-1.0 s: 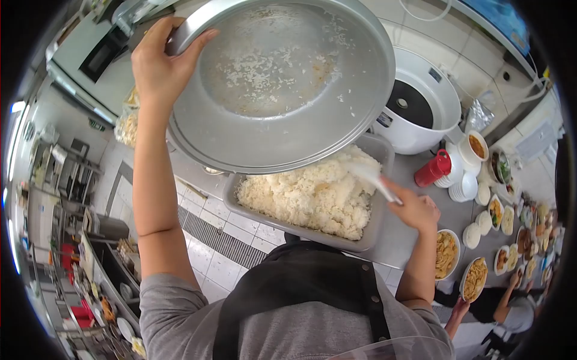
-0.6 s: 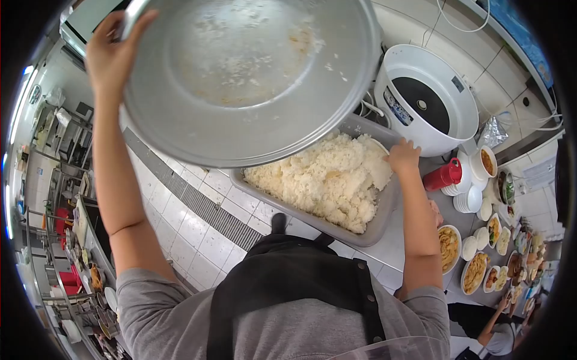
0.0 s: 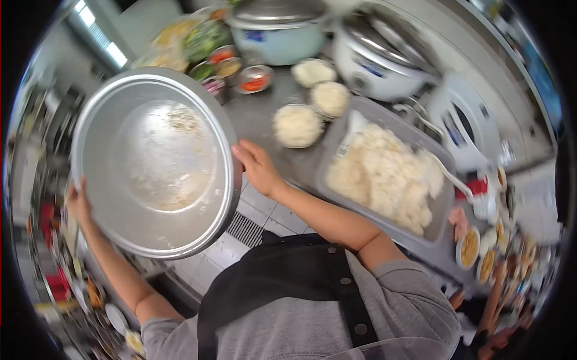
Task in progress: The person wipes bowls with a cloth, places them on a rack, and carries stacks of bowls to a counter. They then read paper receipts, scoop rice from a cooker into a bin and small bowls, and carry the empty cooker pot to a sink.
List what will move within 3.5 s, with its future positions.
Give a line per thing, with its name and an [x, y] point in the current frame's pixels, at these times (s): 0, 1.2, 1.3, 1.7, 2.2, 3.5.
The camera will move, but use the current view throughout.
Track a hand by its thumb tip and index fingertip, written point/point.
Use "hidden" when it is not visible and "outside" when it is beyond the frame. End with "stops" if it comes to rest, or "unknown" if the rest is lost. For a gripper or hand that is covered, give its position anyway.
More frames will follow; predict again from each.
metal rice cooker pot: [158, 162] [86, 163] [84, 157] [83, 127] [62, 140] [38, 183]
left hand: [81, 179]/[81, 182] [79, 204]/[81, 200] [76, 195]/[77, 191] [71, 146]/[73, 145] [55, 168]/[58, 164] [37, 202]/[38, 199]
right hand: [235, 148]/[236, 159] [87, 126]/[89, 129] [87, 121]/[89, 124] [95, 99]/[96, 100] [67, 119]/[68, 120] [38, 170]/[38, 169]

